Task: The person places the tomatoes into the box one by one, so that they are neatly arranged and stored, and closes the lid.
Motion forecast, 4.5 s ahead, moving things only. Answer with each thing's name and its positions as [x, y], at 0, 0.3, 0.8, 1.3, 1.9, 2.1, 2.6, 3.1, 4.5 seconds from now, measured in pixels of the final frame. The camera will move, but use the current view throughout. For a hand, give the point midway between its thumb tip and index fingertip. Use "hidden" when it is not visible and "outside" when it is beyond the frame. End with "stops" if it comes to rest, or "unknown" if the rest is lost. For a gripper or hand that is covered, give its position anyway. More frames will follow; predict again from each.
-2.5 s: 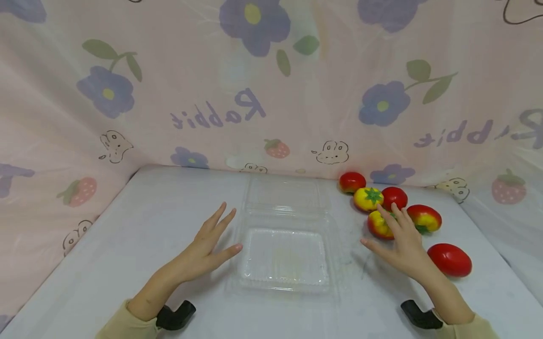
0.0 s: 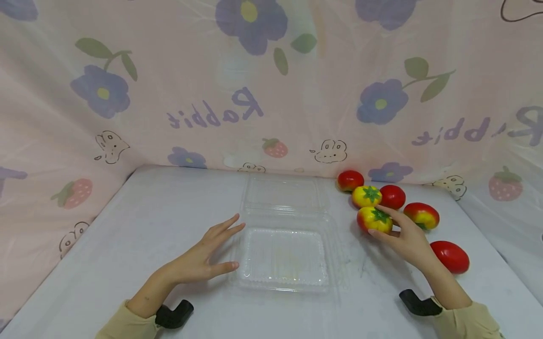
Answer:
red and yellow tomato: [374, 220] [367, 219] [356, 220] [345, 222] [330, 220] [325, 218] [308, 216] [291, 219] [265, 232]
right hand: [377, 219] [370, 218] [360, 218] [347, 221] [331, 221] [326, 219] [309, 217] [291, 220] [264, 233]

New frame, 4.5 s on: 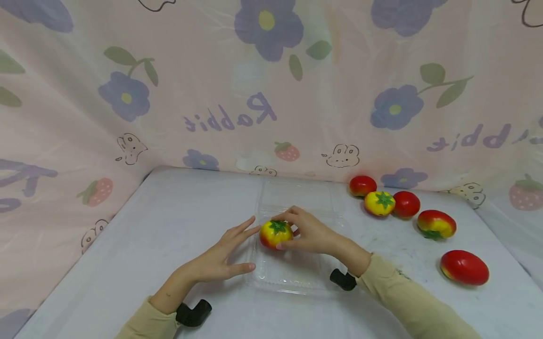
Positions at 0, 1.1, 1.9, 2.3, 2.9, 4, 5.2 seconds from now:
right hand: [276, 235] [284, 231] [304, 221] [319, 218] [341, 211] [367, 204] [373, 202]

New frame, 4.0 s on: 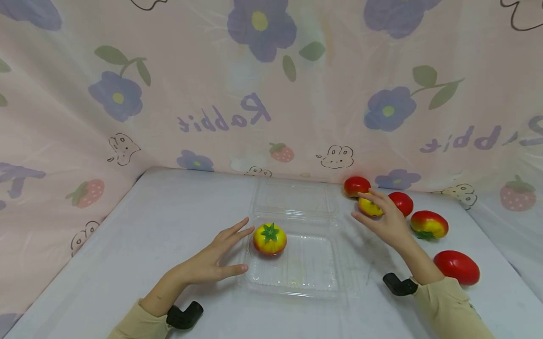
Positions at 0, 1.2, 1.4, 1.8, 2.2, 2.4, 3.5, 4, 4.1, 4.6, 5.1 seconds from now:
red and yellow tomato: [372, 204] [373, 205] [373, 204] [371, 206] [369, 207] [369, 209] [357, 211] [348, 213] [344, 214] [331, 222] [317, 229]
right hand: [361, 205] [367, 203] [366, 203] [368, 207] [366, 209] [367, 211] [356, 217] [347, 221] [343, 222] [329, 228] [314, 235]

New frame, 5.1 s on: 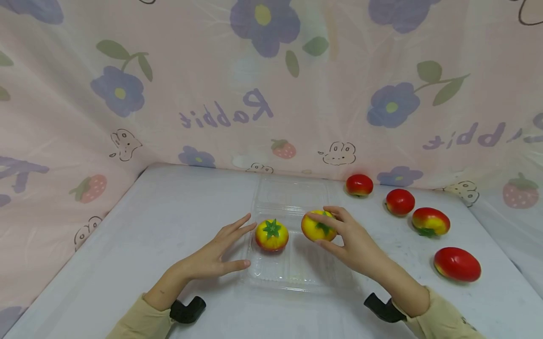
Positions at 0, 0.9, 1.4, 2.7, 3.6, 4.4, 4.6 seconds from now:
red and yellow tomato: [319, 226] [307, 233] stops
right hand: [316, 232] [302, 238] [302, 237] [322, 233] [351, 227] [379, 231] [382, 232]

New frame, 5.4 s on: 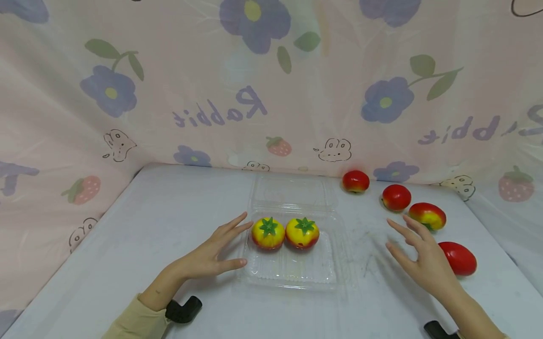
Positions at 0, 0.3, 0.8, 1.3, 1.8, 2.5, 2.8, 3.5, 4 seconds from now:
red and yellow tomato: [455, 258] [455, 258] [455, 258] [455, 258] [455, 258] [451, 259] [451, 259] [445, 254] [435, 248]
right hand: [392, 235] [397, 236] [407, 240] [421, 244] [434, 248] [442, 254] [444, 259] [440, 254] [429, 251]

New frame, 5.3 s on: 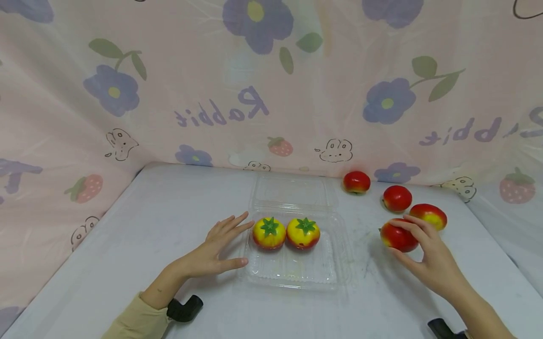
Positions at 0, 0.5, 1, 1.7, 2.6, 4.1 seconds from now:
red and yellow tomato: [400, 235] [388, 232] [372, 228] [350, 226] [333, 228] [324, 236]
right hand: [395, 240] [384, 236] [370, 232] [349, 229] [333, 233] [324, 242]

